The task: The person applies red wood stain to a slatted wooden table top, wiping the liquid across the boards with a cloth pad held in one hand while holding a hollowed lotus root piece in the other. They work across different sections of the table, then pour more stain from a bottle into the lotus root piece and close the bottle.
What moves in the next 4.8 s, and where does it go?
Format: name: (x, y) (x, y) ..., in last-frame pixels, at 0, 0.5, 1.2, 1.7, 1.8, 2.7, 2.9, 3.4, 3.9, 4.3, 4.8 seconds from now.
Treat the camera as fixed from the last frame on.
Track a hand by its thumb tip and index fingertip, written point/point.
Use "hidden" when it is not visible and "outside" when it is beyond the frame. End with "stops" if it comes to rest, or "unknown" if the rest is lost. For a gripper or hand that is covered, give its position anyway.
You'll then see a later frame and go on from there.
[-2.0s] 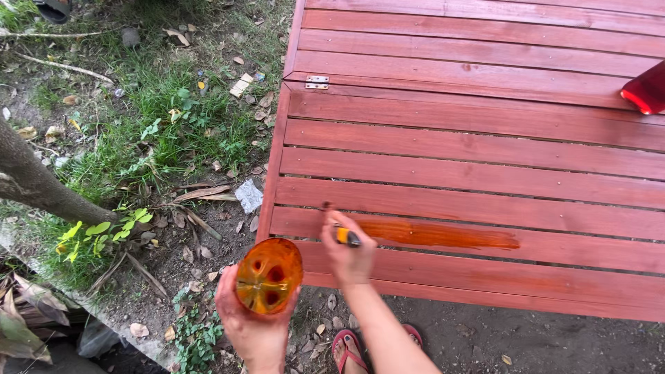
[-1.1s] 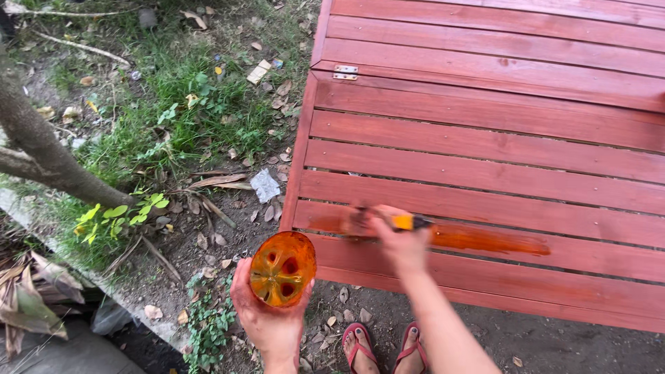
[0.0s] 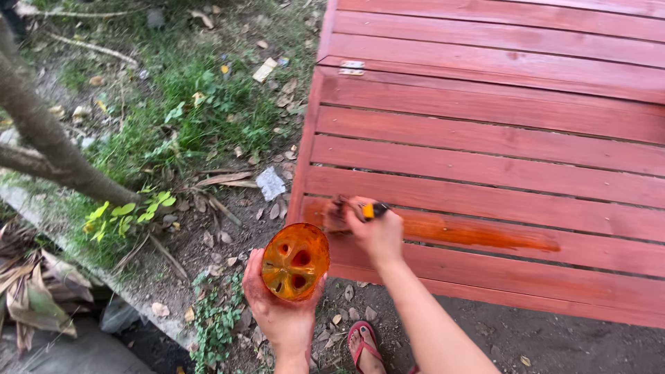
orange-stained cut plastic bottle cup: (295, 262) (426, 248) (574, 266) (509, 260) (498, 258) (539, 259) (576, 261) outside outside outside outside
cloth-wrapped brush with yellow and black handle: (353, 214) (542, 237) outside (520, 258) (530, 260) (517, 282) (549, 288) outside outside outside outside
left hand: (322, 276)/(260, 253) (447, 268)/(398, 231) (593, 287)/(550, 246) (531, 279)/(486, 246) (523, 276)/(475, 245) (559, 280)/(516, 238) (596, 286)/(554, 239) outside outside outside outside
right hand: (351, 210)/(358, 201) (536, 233)/(546, 222) outside (521, 266)/(513, 251) (534, 271)/(524, 255) (515, 291)/(509, 276) (550, 298)/(538, 285) outside outside outside outside

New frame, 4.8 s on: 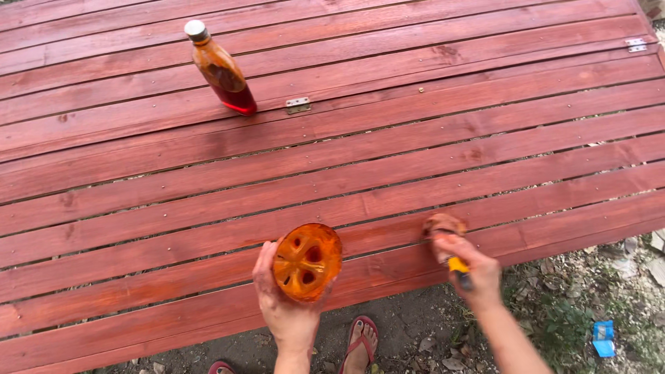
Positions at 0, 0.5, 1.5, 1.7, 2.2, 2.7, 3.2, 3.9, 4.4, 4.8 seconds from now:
orange-stained cut plastic bottle cup: (306, 263) (330, 267) (338, 226) (375, 228) (464, 215) (496, 192) (518, 194) (483, 195) (484, 179) (489, 174)
cloth-wrapped brush with yellow and black handle: (452, 251) (364, 301) (367, 283) (460, 247) (596, 200) (615, 228) (549, 206) (600, 218) (502, 235) (587, 210)
left hand: (330, 276)/(273, 246) (349, 281)/(299, 245) (347, 243)/(313, 198) (387, 246)/(351, 200) (462, 234)/(442, 184) (493, 214)/(480, 161) (504, 201)/(511, 165) (479, 219)/(468, 167) (487, 200)/(471, 151) (490, 197)/(474, 143)
right hand: (449, 264)/(439, 243) (354, 296)/(347, 285) (363, 279)/(357, 273) (458, 252)/(450, 237) (581, 202)/(591, 186) (585, 228)/(591, 202) (536, 207)/(536, 186) (595, 215)/(602, 208) (495, 239)/(491, 230) (585, 229)/(580, 199)

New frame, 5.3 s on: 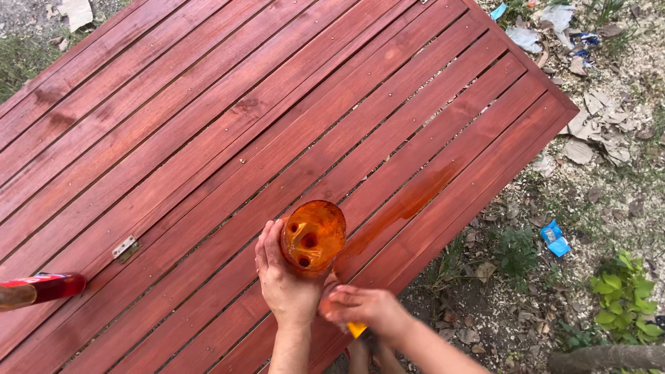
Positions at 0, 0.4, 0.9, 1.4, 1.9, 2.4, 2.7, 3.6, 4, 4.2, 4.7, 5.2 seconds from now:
orange-stained cut plastic bottle cup: (313, 238) (323, 238) (330, 224) (406, 175) (425, 135) (456, 122) (467, 114) (444, 108) (409, 130) (393, 151) (368, 166) (371, 172)
cloth-wrapped brush with yellow and black handle: (347, 315) (457, 202) (357, 285) (516, 123) (471, 171) (535, 114) (543, 98) (553, 76) (448, 160) (421, 205) (469, 169) (415, 172)
left hand: (333, 256)/(281, 222) (339, 255)/(294, 220) (347, 242)/(302, 205) (413, 194)/(381, 149) (438, 157)/(403, 110) (465, 146)/(437, 96) (475, 136)/(449, 86) (456, 132)/(425, 81) (418, 151)/(386, 102) (399, 172)/(367, 124) (369, 180)/(341, 134) (370, 195)/(344, 149)
right hand: (352, 314)/(335, 308) (460, 219)/(444, 197) (347, 291)/(342, 277) (503, 122)/(508, 109) (471, 178)/(461, 168) (538, 127)/(532, 104) (538, 108)/(533, 96) (548, 81)/(553, 61) (448, 163)/(442, 152) (418, 204)/(412, 192) (450, 178)/(456, 152) (402, 183)/(399, 157)

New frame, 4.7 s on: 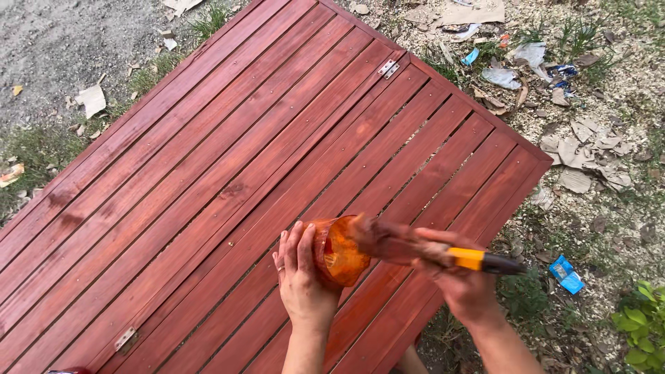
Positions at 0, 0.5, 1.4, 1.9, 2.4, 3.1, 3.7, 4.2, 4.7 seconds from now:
orange-stained cut plastic bottle cup: (341, 251) (348, 252) (364, 222) (373, 200) (390, 196) (398, 179) (361, 222) (280, 324) outside
cloth-wrapped brush with yellow and black handle: (434, 252) (383, 258) (488, 139) (434, 213) (437, 225) (476, 174) (476, 150) (338, 333) outside
left hand: (345, 262)/(311, 226) (350, 274)/(318, 235) (375, 240)/(336, 205) (386, 219)/(347, 181) (398, 214)/(363, 176) (411, 198)/(370, 158) (372, 240)/(329, 205) (306, 339)/(242, 315) outside
right hand: (417, 262)/(421, 234) (372, 270)/(367, 245) (480, 138)/(479, 127) (435, 218)/(421, 210) (445, 224)/(427, 214) (476, 187)/(470, 171) (468, 158)/(470, 140) (341, 336)/(327, 321) outside

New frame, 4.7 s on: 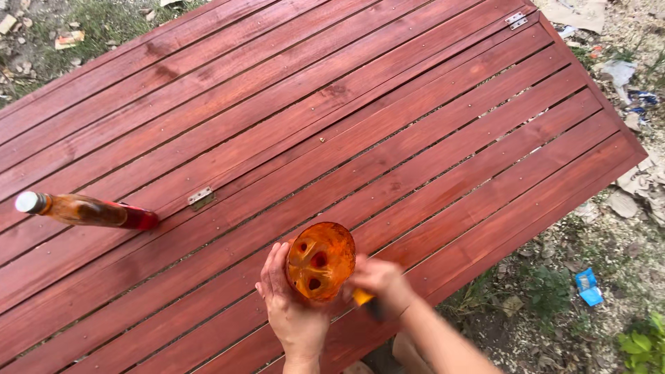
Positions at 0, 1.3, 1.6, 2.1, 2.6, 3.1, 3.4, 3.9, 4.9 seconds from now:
orange-stained cut plastic bottle cup: (320, 262) (394, 213) (383, 222) (282, 294) outside outside (234, 334) (204, 360) outside
cloth-wrapped brush with yellow and black handle: (357, 292) (541, 152) (493, 192) (356, 277) outside (330, 275) (444, 212) (269, 342) outside
left hand: (341, 280)/(285, 245) (412, 232)/(364, 195) (403, 238)/(354, 207) (307, 304)/(242, 287) outside outside (266, 335)/(190, 338) (242, 351)/(155, 373) outside
right hand: (357, 291)/(351, 286) (534, 160)/(533, 144) (488, 197)/(486, 179) (353, 287)/(348, 266) outside (324, 279)/(314, 270) (436, 214)/(432, 201) (264, 338)/(261, 333) outside

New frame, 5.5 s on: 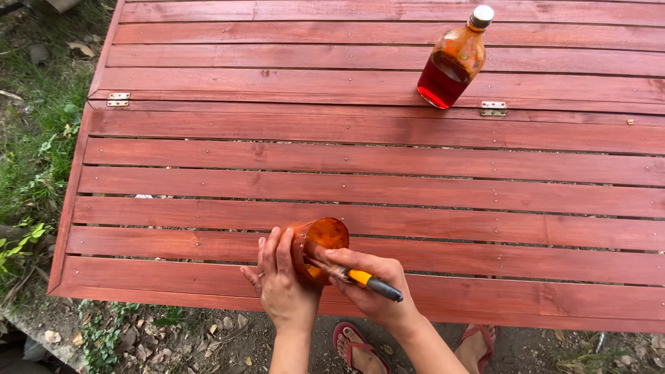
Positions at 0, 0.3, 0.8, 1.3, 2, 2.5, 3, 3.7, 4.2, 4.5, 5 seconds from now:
orange-stained cut plastic bottle cup: (320, 247) (287, 237) (278, 254) (257, 266) (311, 260) (256, 248) (426, 238) (387, 239) (167, 278) (91, 291) (142, 271)
cloth-wrapped brush with yellow and black handle: (349, 272) (373, 223) (484, 235) (334, 233) (521, 247) (321, 232) (582, 243) (484, 234) (269, 232) (173, 226) (367, 230)
left hand: (320, 264)/(288, 230) (305, 257)/(257, 225) (303, 270)/(247, 244) (287, 277)/(224, 257) (335, 274)/(277, 246) (294, 257)/(225, 243) (433, 259)/(392, 212) (402, 257)/(355, 217) (204, 285)/(130, 270) (137, 292)/(55, 285) (175, 280)/(106, 258)
right hand: (333, 279)/(330, 252) (362, 228)/(371, 207) (469, 231)/(476, 216) (335, 243)/(321, 231) (504, 250)/(509, 232) (318, 239)/(313, 222) (572, 242)/(577, 229) (472, 247)/(475, 223) (264, 245)/(256, 222) (175, 239)/(166, 221) (354, 225)/(362, 212)

